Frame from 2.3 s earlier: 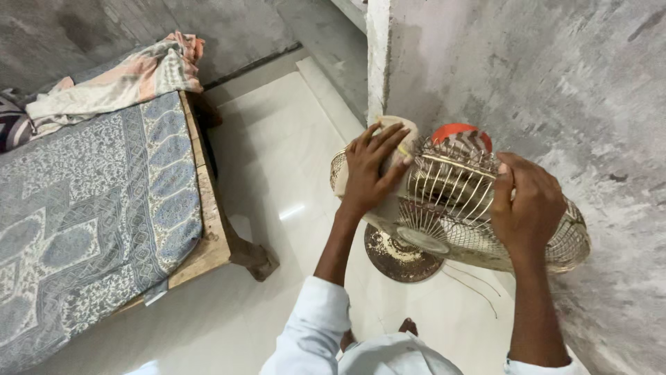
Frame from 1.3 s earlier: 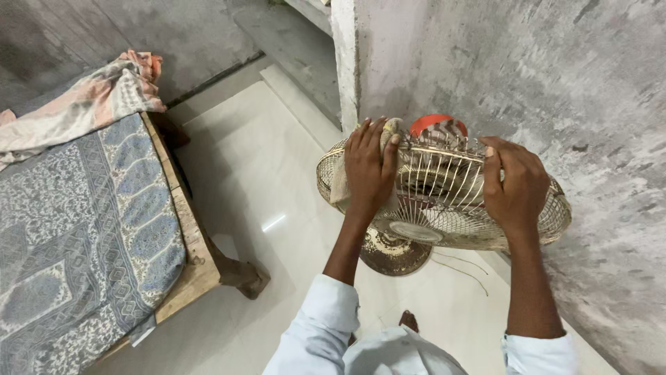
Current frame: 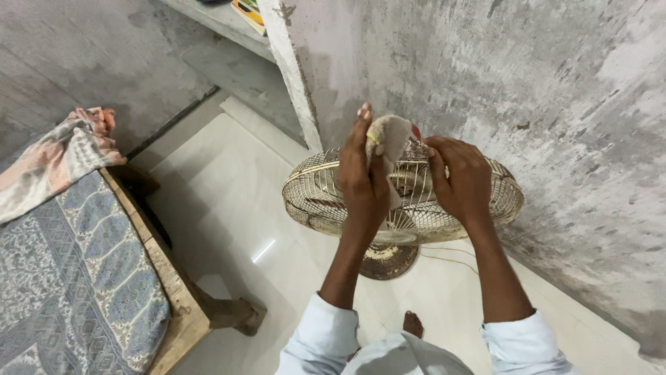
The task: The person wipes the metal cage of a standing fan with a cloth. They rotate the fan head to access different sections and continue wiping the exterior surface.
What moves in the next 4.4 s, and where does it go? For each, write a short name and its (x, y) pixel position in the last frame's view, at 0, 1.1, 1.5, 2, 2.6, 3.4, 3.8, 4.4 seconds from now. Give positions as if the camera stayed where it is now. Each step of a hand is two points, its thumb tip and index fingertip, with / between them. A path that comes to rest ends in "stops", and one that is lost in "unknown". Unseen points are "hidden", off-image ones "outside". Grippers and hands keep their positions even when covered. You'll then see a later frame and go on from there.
metal standing fan: (404, 198) (391, 202) (386, 192) (378, 194) (380, 210) (410, 218) (413, 220) (401, 219)
beige wiping cloth: (389, 151) (360, 189) (375, 183) (390, 168) (414, 167) (524, 239) (529, 260) (527, 258)
left hand: (376, 146)/(365, 114) (327, 145)/(329, 148) (326, 144)/(328, 145) (331, 147)/(336, 149) (334, 153)/(334, 144) (284, 198)/(299, 189) (287, 198)/(301, 192) (279, 193)/(291, 188)
right hand: (433, 149)/(428, 141) (364, 138)/(366, 127) (339, 172)/(353, 143) (364, 189)/(371, 162) (452, 130)/(453, 137) (546, 194)/(524, 192) (540, 212)/(524, 210) (537, 211)/(535, 217)

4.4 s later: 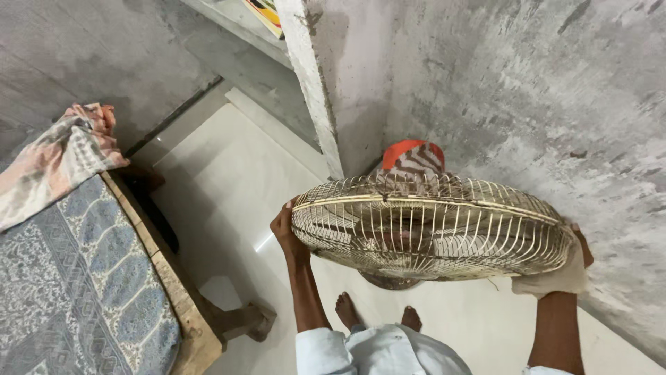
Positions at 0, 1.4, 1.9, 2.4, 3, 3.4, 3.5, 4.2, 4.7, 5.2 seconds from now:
metal standing fan: (421, 229) (340, 214) (338, 217) (326, 219) (304, 232) (301, 230) (298, 227) (290, 227) (283, 219) (275, 214)
beige wiping cloth: (557, 271) (463, 246) (460, 245) (456, 203) (371, 217) (370, 218) (368, 217) (358, 217) (343, 213) (328, 212)
left hand: (288, 202)/(301, 195) (203, 206)/(219, 195) (201, 208)/(218, 197) (198, 202)/(211, 188) (235, 186)/(236, 174) (240, 178)/(241, 167) (238, 175)/(240, 164) (237, 167)/(241, 156) (234, 167)/(239, 158) (228, 169)/(233, 159)
right hand: (572, 220)/(569, 227) (443, 213)/(452, 193) (456, 211)/(448, 201) (483, 194)/(470, 201) (319, 194)/(330, 171) (323, 194)/(335, 172) (321, 194)/(334, 173) (319, 183)/(334, 169) (297, 192)/(303, 170) (294, 205)/(302, 178)

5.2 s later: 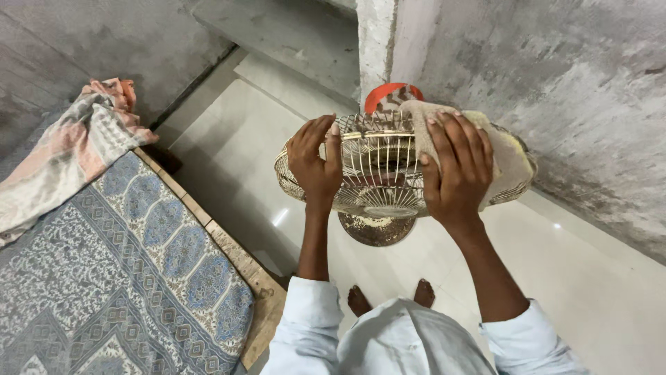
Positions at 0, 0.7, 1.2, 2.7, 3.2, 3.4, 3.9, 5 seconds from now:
metal standing fan: (395, 167) (398, 159) (399, 162) (349, 141) (359, 161) (363, 188) (381, 192) (372, 197)
beige wiping cloth: (468, 151) (473, 147) (476, 149) (433, 145) (457, 164) (452, 213) (461, 235) (430, 246)
left hand: (335, 127)/(334, 118) (350, 107)/(344, 96) (349, 114)/(343, 100) (307, 134)/(301, 96) (328, 139)/(320, 99) (336, 156)/(339, 115) (363, 127)/(383, 98) (369, 112)/(382, 92)
right hand: (429, 149)/(431, 122) (451, 106)/(452, 98) (449, 108)/(453, 102) (441, 101)/(436, 94) (473, 106)/(469, 132) (477, 166)/(469, 180) (509, 199)/(487, 223) (442, 215)/(455, 191)

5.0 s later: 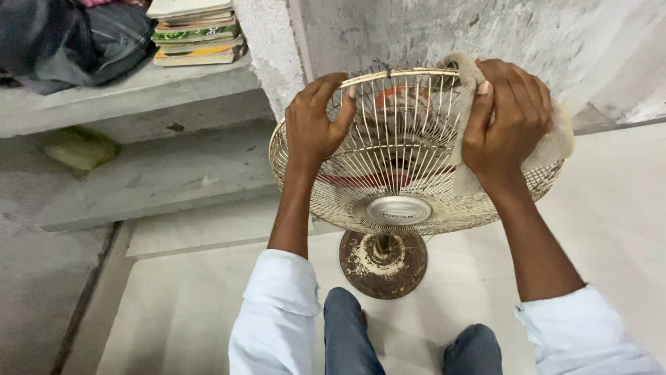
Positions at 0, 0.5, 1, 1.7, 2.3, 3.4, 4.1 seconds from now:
beige wiping cloth: (505, 125) (497, 115) (485, 104) (490, 104) (495, 105) (490, 107) (457, 106)
right hand: (492, 87)/(481, 65) (491, 75)/(478, 60) (449, 47)/(441, 51) (438, 47)/(439, 57) (436, 43)/(435, 38) (436, 54)/(433, 46) (418, 128)/(414, 97)

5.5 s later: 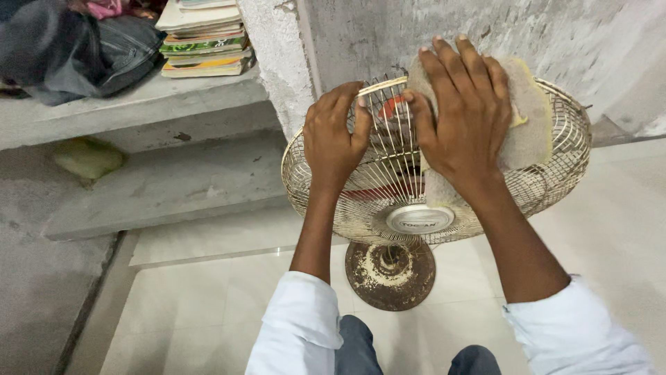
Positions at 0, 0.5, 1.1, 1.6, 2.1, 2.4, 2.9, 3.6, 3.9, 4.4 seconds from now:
beige wiping cloth: (489, 120) (490, 122) (482, 124) (483, 126) (473, 127) (485, 123) (490, 123) (492, 119) (479, 124) (485, 131)
right hand: (414, 98)/(428, 60) (419, 92)/(430, 62) (418, 99)/(426, 63) (412, 111)/(430, 60) (394, 161)/(436, 108) (402, 105)/(447, 44) (415, 96)/(437, 50) (414, 82)/(434, 45) (397, 145)/(437, 85) (408, 130)/(439, 77)

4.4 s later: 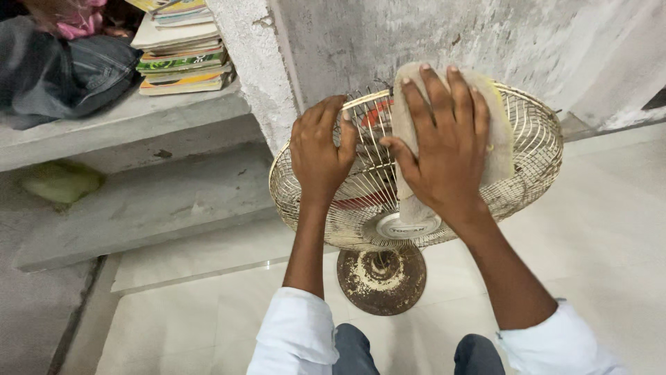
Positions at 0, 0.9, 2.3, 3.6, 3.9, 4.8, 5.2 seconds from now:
right hand: (385, 138)/(410, 87) (392, 108)/(407, 68) (408, 118)/(424, 79) (395, 150)/(421, 103) (400, 110)/(419, 65) (392, 141)/(415, 96) (388, 90)/(400, 77)

